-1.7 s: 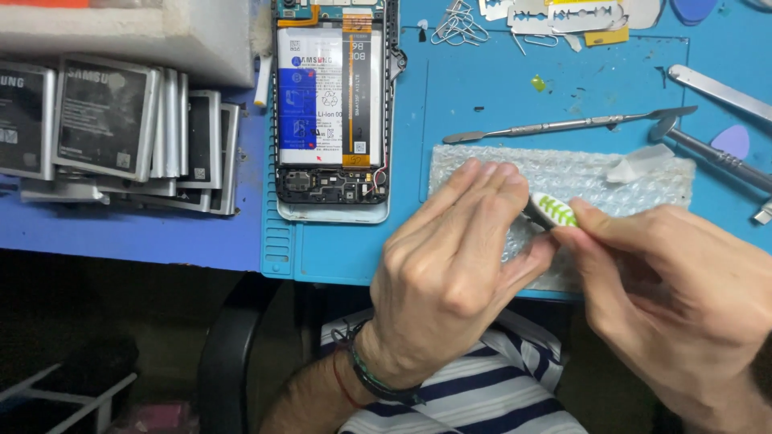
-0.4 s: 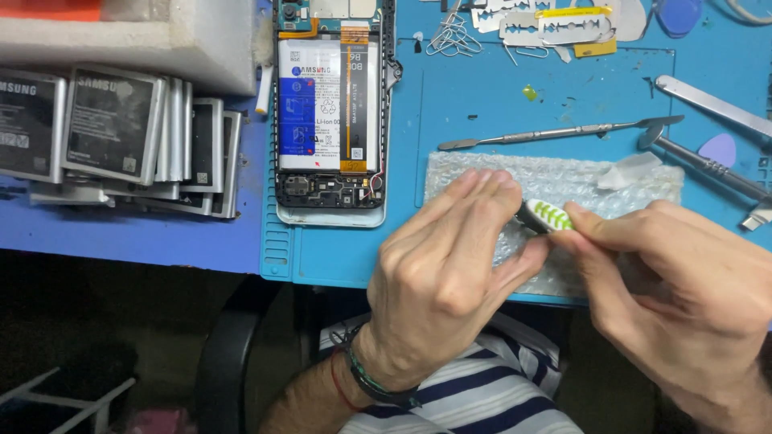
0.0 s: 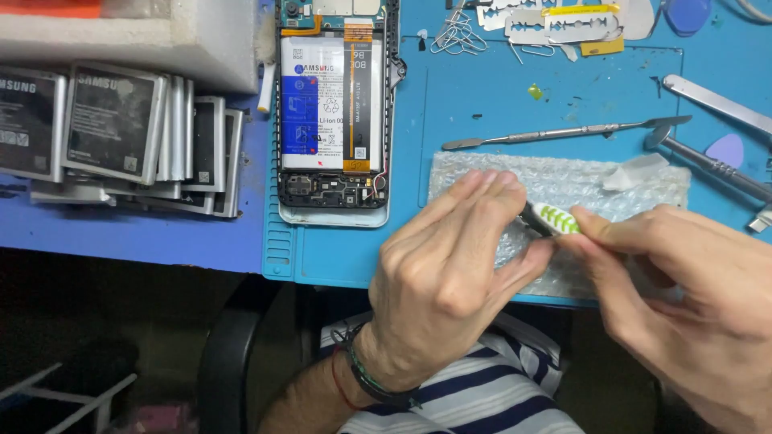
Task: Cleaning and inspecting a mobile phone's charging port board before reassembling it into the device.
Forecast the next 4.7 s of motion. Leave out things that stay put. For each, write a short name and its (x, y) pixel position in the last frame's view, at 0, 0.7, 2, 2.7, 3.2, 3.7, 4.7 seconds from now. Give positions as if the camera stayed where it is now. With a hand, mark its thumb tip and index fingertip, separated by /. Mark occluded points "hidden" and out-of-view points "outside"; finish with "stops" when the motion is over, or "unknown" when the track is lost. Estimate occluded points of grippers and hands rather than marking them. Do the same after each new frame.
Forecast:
short white and green toothbrush: (561, 221) (556, 223) (554, 224) (551, 224) (555, 227) (583, 235) (553, 215)
small green charging port board: (533, 221) (528, 222) (528, 223) (527, 221) (527, 220) (531, 221) (528, 236)
left hand: (557, 235)/(518, 200) (555, 240)/(517, 199) (556, 237)/(516, 202) (557, 239)/(517, 201) (558, 234)/(515, 199) (566, 238)/(519, 198) (546, 271)/(534, 200)
right hand: (560, 230)/(576, 226) (559, 241)/(575, 230) (557, 242)/(577, 235) (556, 240)/(571, 229) (562, 239)/(577, 231) (592, 252)/(591, 237) (570, 213)/(564, 210)

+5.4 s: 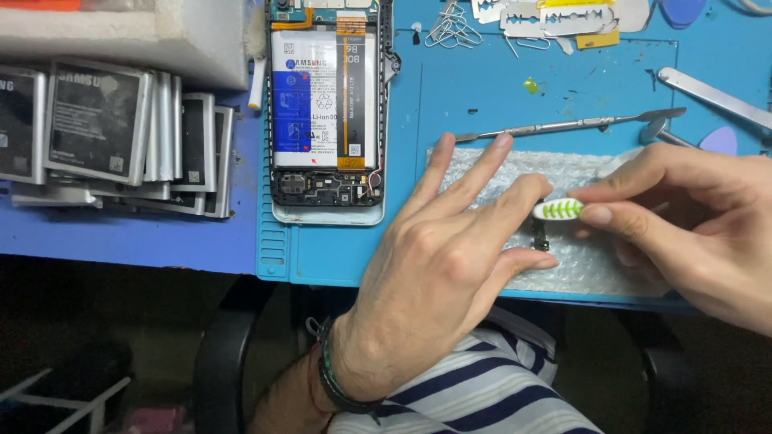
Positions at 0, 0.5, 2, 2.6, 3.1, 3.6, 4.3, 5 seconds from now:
short white and green toothbrush: (564, 210) (565, 229) (581, 183) (587, 185) (545, 219) (554, 211) (550, 222) (578, 200)
right hand: (580, 205)/(576, 202) (589, 225)/(570, 210) (609, 177)/(596, 176) (616, 177)/(609, 179) (566, 215)/(559, 211) (579, 201)/(568, 196) (577, 210)/(562, 213) (609, 191)/(593, 183)

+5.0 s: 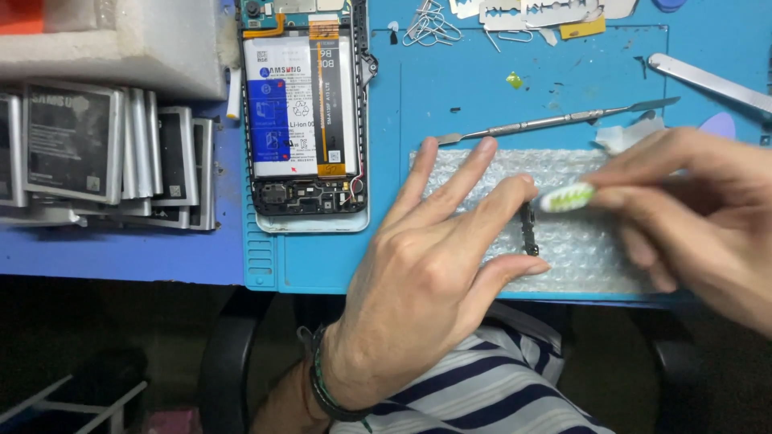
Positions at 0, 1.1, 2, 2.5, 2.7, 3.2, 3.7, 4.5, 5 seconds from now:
short white and green toothbrush: (573, 197) (618, 187) stops
small green charging port board: (528, 227) (599, 163) (589, 165) (610, 154) (608, 154) (593, 145) (595, 145) (603, 143) (591, 144)
left hand: (550, 270)/(528, 186) (581, 207)/(567, 88) (561, 183)/(567, 104) (543, 160)/(591, 141) (540, 158)/(588, 141) (538, 171)/(572, 140) (542, 171)/(579, 136) (549, 171)/(591, 128) (538, 154)/(572, 118)
right hand: (604, 187)/(587, 179) (642, 175)/(665, 161) (622, 183)/(611, 184) (633, 168)/(622, 134) (627, 173)/(622, 131) (600, 194)/(604, 125) (613, 168)/(616, 122) (612, 168)/(617, 121) (605, 179)/(620, 101)

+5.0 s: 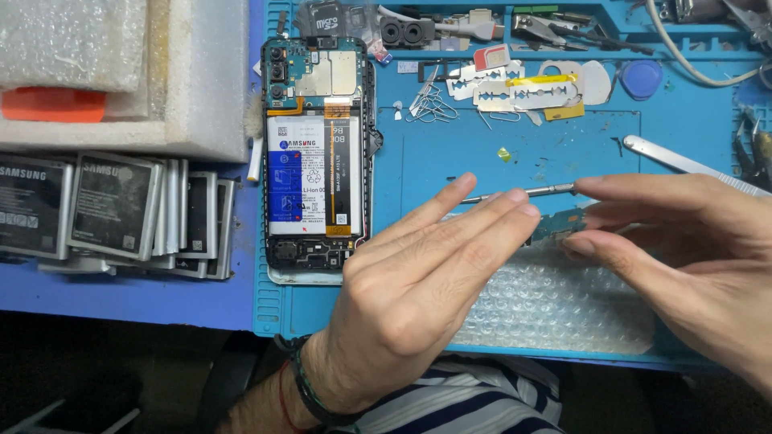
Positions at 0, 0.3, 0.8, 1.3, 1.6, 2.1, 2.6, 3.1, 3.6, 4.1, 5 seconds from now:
small green charging port board: (556, 224) (544, 224) (547, 218) (548, 221) (548, 222) (546, 223) (549, 231) (634, 137) (583, 131) (478, 131) (510, 169)
left hand: (503, 242)/(530, 215) (494, 234)/(516, 207) (507, 236)/(514, 201) (527, 244)/(514, 205) (528, 244)/(515, 205) (527, 248)/(514, 208) (518, 251)/(499, 247) (546, 366)/(505, 369) (403, 379)/(421, 360) (378, 367)/(396, 362) (369, 157)/(276, 110)
right hand: (576, 246)/(586, 180) (575, 241)/(578, 195) (577, 239)/(584, 192) (578, 240)/(578, 194) (580, 238)/(580, 194) (577, 241)/(581, 194) (593, 248)/(585, 195) (646, 151)/(668, 103) (586, 143)/(604, 97) (495, 143)/(503, 93) (536, 180)/(538, 138)

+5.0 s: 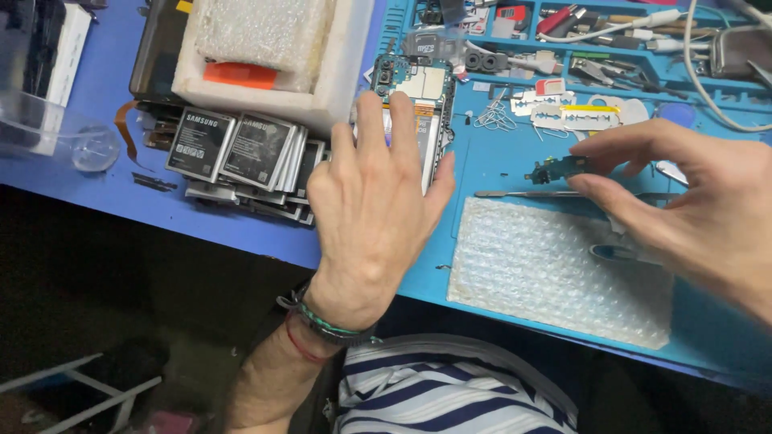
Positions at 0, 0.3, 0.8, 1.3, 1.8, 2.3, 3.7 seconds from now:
short white and green toothbrush: (622, 253) (622, 253) (622, 253) (622, 253) (622, 253) hidden (731, 279)
small green charging port board: (556, 170) (547, 182) (542, 179) (435, 171) hidden hidden (440, 205)
opened Samsung phone with exposed battery: (413, 127) (413, 127) (416, 139) (368, 120) (436, 154) (595, 279) (561, 271)
left hand: (445, 147)/(391, 99) (447, 168)/(408, 98) (440, 167)/(392, 95) (404, 154)/(343, 70) (471, 200)/(413, 72) (555, 350)/(535, 187) (537, 305)/(529, 217)
right hand: (577, 182)/(582, 148) (569, 197)/(572, 168) (562, 193)/(565, 163) (437, 191)/(431, 166) (504, 164)/(465, 164) (622, 237)/(590, 221) (730, 320)/(741, 257)

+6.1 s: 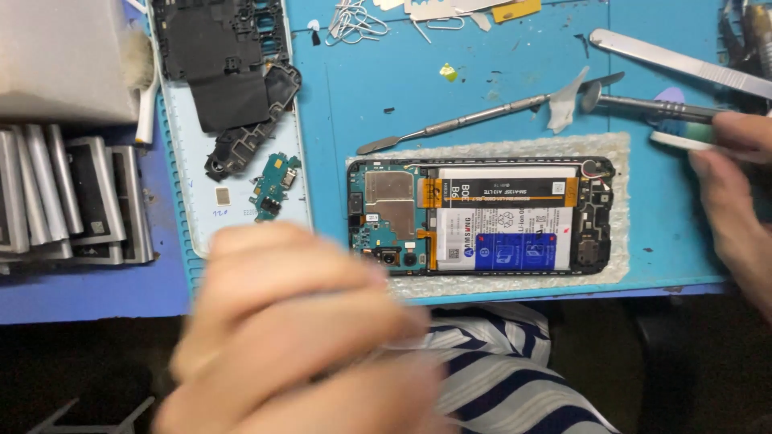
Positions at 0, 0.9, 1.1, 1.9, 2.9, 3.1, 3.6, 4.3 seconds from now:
short white and green toothbrush: (692, 139) (630, 200) (614, 216) outside outside outside outside outside
opened Samsung phone with exposed battery: (479, 217) (504, 229) (432, 209) stops
left hand: (480, 325)/(477, 317) (522, 333)/(495, 229) (404, 432)/(393, 367) outside outside outside outside outside

